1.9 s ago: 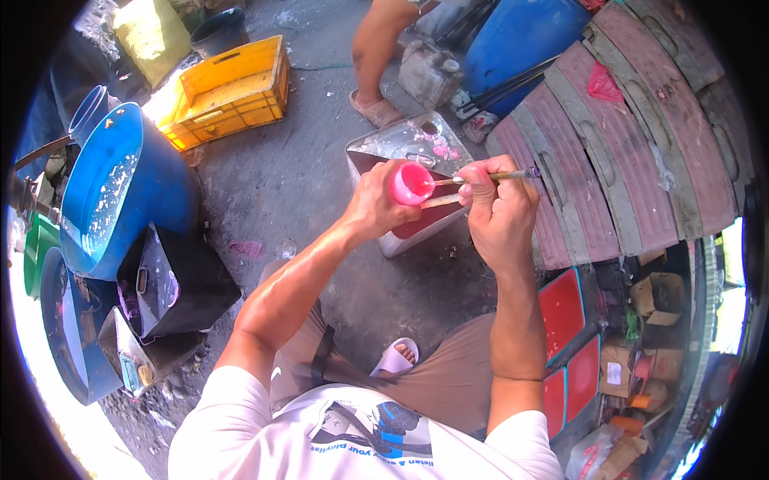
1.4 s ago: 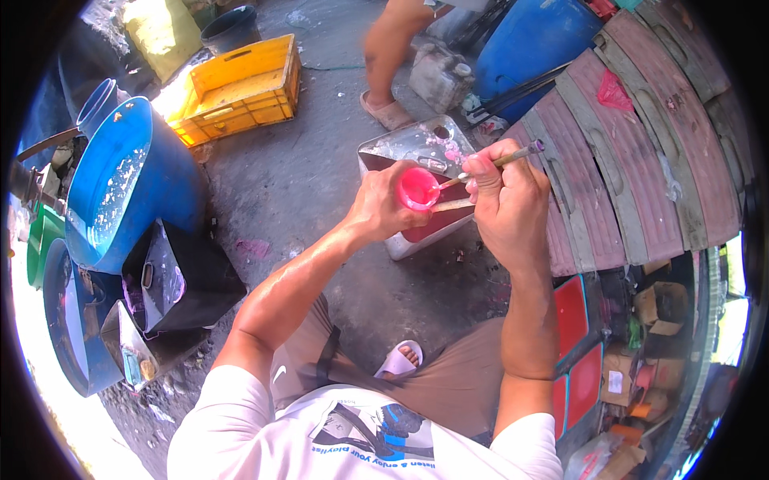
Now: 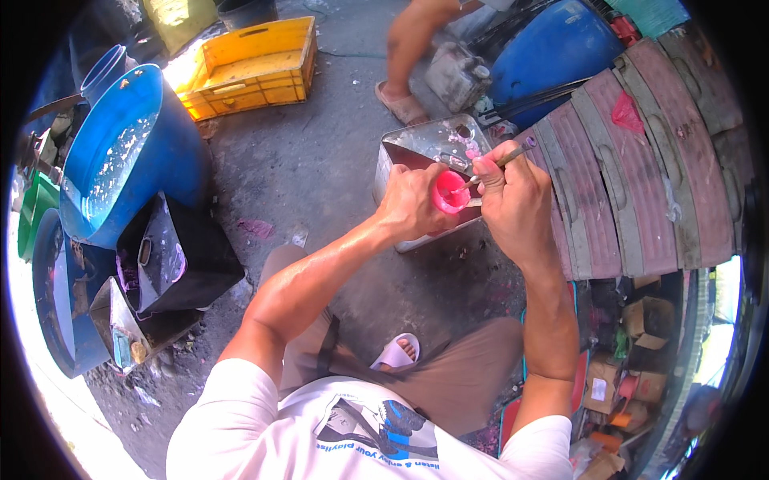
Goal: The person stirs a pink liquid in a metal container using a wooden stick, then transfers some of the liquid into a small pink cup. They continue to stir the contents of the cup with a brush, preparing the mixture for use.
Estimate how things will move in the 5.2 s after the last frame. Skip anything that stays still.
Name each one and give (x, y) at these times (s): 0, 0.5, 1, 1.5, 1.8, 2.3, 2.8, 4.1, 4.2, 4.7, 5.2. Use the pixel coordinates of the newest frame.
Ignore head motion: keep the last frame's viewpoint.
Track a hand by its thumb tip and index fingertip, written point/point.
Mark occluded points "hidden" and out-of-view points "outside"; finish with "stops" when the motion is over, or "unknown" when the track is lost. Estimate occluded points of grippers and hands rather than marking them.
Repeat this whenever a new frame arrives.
thin long-handled paintbrush: (490, 168) (491, 150) (493, 156) (485, 176) (511, 172) (514, 176) (539, 164) (511, 167) (513, 164) (531, 163) (538, 158)
right hand: (480, 154)/(491, 161) (474, 137)/(489, 147) (484, 138)/(495, 149) (477, 164)/(486, 172) (491, 161)/(501, 170) (498, 163)/(504, 169) (510, 149)/(516, 160) (507, 154)/(508, 165) (509, 150)/(511, 162) (511, 150)/(511, 161) (515, 141)/(519, 150)

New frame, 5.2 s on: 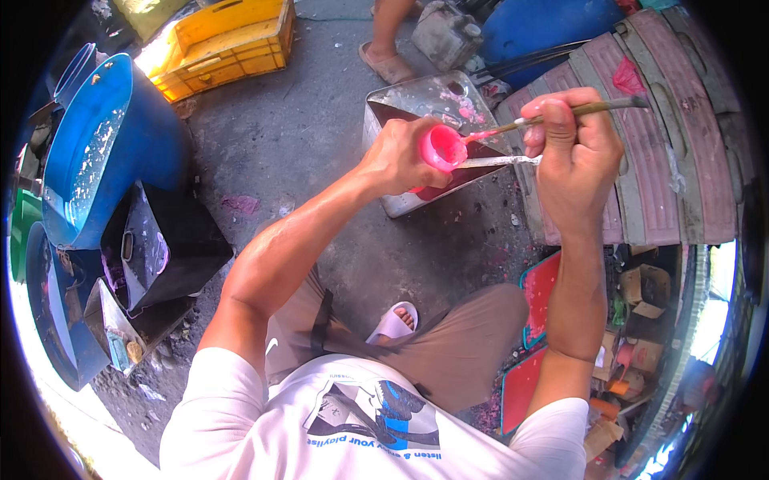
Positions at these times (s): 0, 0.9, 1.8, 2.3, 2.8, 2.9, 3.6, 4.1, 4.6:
small pink plastic cup: (441, 150) (441, 150) (446, 149) (444, 150) (444, 152) (445, 153) (443, 152) (442, 151) (424, 138)
thin long-handled paintbrush: (553, 116) (549, 114) (526, 128) (566, 118) (495, 136) (534, 131) (557, 128) (520, 134) (477, 144)
left hand: (445, 178)/(444, 134) (444, 181)/(445, 136) (436, 177)/(440, 133) (441, 179)/(445, 130) (446, 181)/(450, 136) (445, 181)/(448, 136) (445, 182)/(447, 133) (441, 183)/(445, 135) (428, 168)/(427, 122)
right hand: (528, 96)/(530, 107) (522, 94)/(526, 104) (508, 110)/(509, 122) (543, 92)/(540, 106) (494, 122)/(493, 136) (521, 115)/(518, 128) (532, 109)/(529, 124) (508, 122)/(502, 135) (473, 138)/(476, 138)

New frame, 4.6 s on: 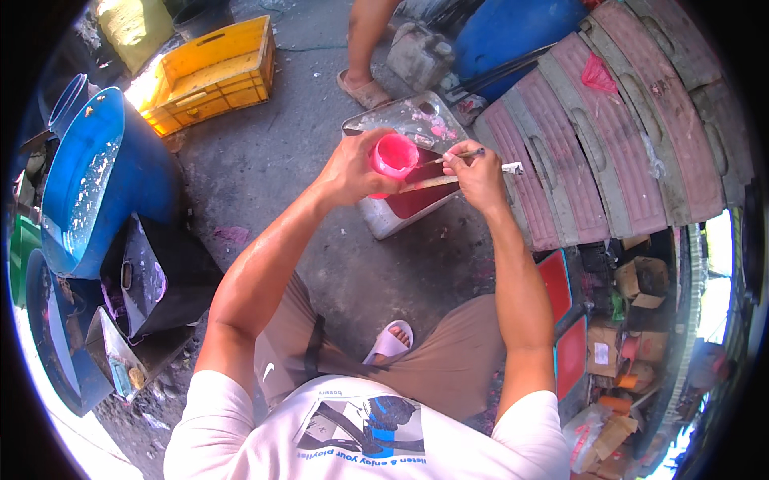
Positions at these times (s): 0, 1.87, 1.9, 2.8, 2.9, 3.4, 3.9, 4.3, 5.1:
thin long-handled paintbrush: (448, 160) hidden hidden hidden hidden hidden hidden (410, 164) (501, 148)
right hand: (444, 155)/(447, 154) (419, 173)/(420, 172) (418, 174)/(419, 173) (415, 167)/(416, 167) (414, 167)/(415, 166) (411, 167)/(413, 166) (412, 169)/(412, 169) (417, 161)/(419, 158) (557, 133)/(555, 130)

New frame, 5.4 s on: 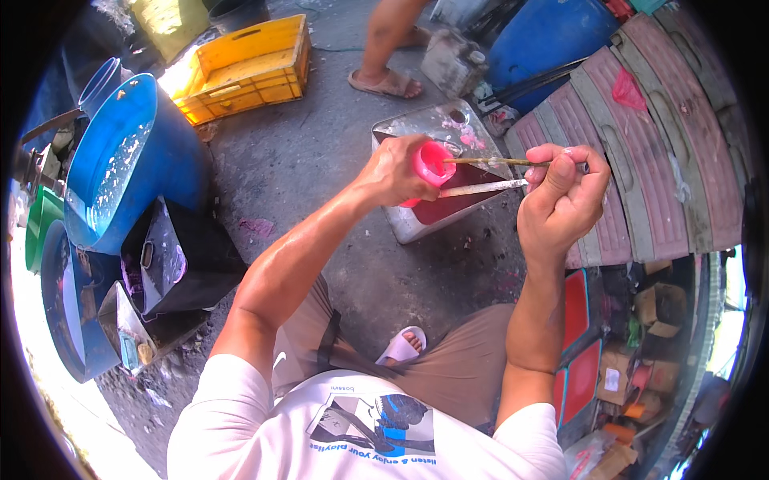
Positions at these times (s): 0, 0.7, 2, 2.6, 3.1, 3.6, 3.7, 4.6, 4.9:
small pink plastic cup: (431, 166) (430, 165) (423, 167) (423, 164) (422, 163) (426, 165) (425, 163) (418, 164) (412, 164)
thin long-handled paintbrush: (514, 162) (499, 161) (488, 159) (493, 166) (500, 168) (504, 157) (502, 153) (498, 141) (494, 136)
left hand: (436, 195)/(431, 155) (432, 192)/(429, 152) (428, 192)/(429, 155) (429, 194)/(430, 157) (428, 189)/(428, 152) (429, 190)/(428, 150) (431, 188)/(429, 149) (427, 186)/(421, 151) (422, 184)/(419, 147)
right hand: (560, 149)/(561, 150) (536, 146)/(541, 147) (497, 150)/(509, 152) (508, 151)/(521, 155) (524, 158)/(533, 160) (531, 145)/(539, 151) (525, 135)/(535, 143) (521, 114)/(532, 122) (509, 104)/(524, 109)

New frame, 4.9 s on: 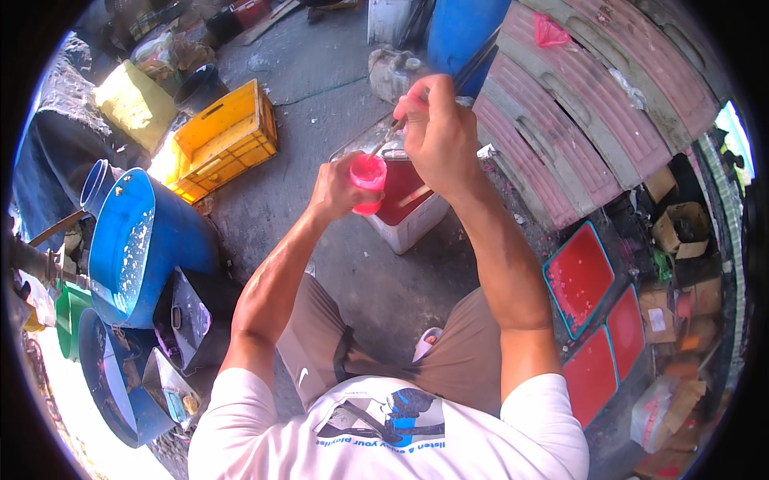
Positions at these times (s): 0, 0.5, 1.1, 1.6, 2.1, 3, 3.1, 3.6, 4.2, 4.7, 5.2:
small pink plastic cup: (368, 179) (373, 173) (379, 173) (379, 171) (376, 172) (382, 168) (381, 169) (381, 170) (378, 172) (374, 174) (369, 176)
thin long-handled paintbrush: (394, 130) (387, 135) (376, 138) (382, 139) (395, 136) (385, 138) (381, 139) (392, 143) (385, 152) (380, 155) (400, 139)
right hand: (396, 98)/(409, 96) (384, 113)/(399, 113) (375, 115)/(390, 113) (388, 114)/(404, 113) (399, 110)/(413, 110) (388, 115)/(403, 113) (386, 115)/(400, 112) (393, 122)/(407, 121) (384, 134)/(399, 134) (382, 139)/(394, 136) (419, 119)/(431, 119)

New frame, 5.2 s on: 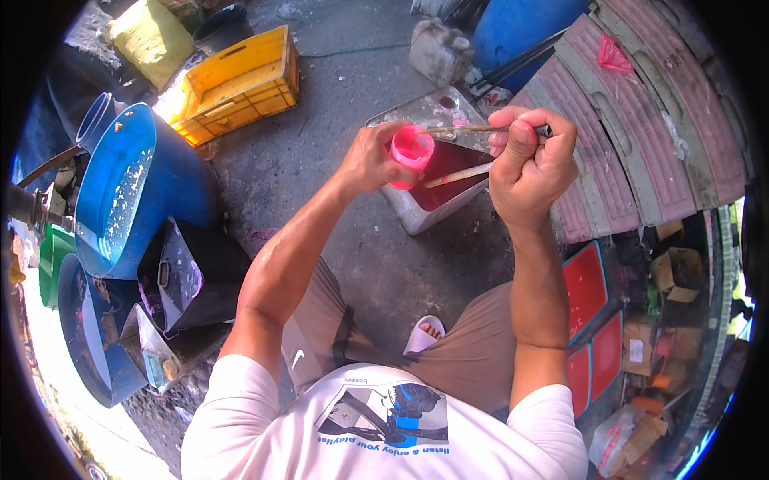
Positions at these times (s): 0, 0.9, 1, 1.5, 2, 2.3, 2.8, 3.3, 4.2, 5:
small pink plastic cup: (410, 152) (408, 151) (404, 152) (407, 150) (406, 150) (402, 148) (393, 143) (389, 142) (409, 144) (414, 142)
thin long-handled paintbrush: (483, 128) (498, 132) (472, 139) (476, 136) (498, 128) (498, 121) (489, 115) (484, 112) (425, 130) (420, 108)
left hand: (417, 175)/(414, 135) (411, 173)/(409, 134) (410, 174)/(409, 133) (413, 171)/(408, 131) (412, 171)/(407, 128) (411, 170)/(402, 126) (401, 163)/(394, 122) (399, 161)/(391, 122) (416, 168)/(408, 126) (422, 167)/(407, 122)
right hand: (512, 113)/(520, 117) (519, 121)/(522, 122) (492, 125)/(498, 126) (489, 125)/(499, 125) (546, 118)/(546, 122) (547, 112)/(547, 114) (532, 103)/(531, 106) (523, 96)/(524, 99) (429, 115)/(446, 112) (426, 86)/(443, 78)

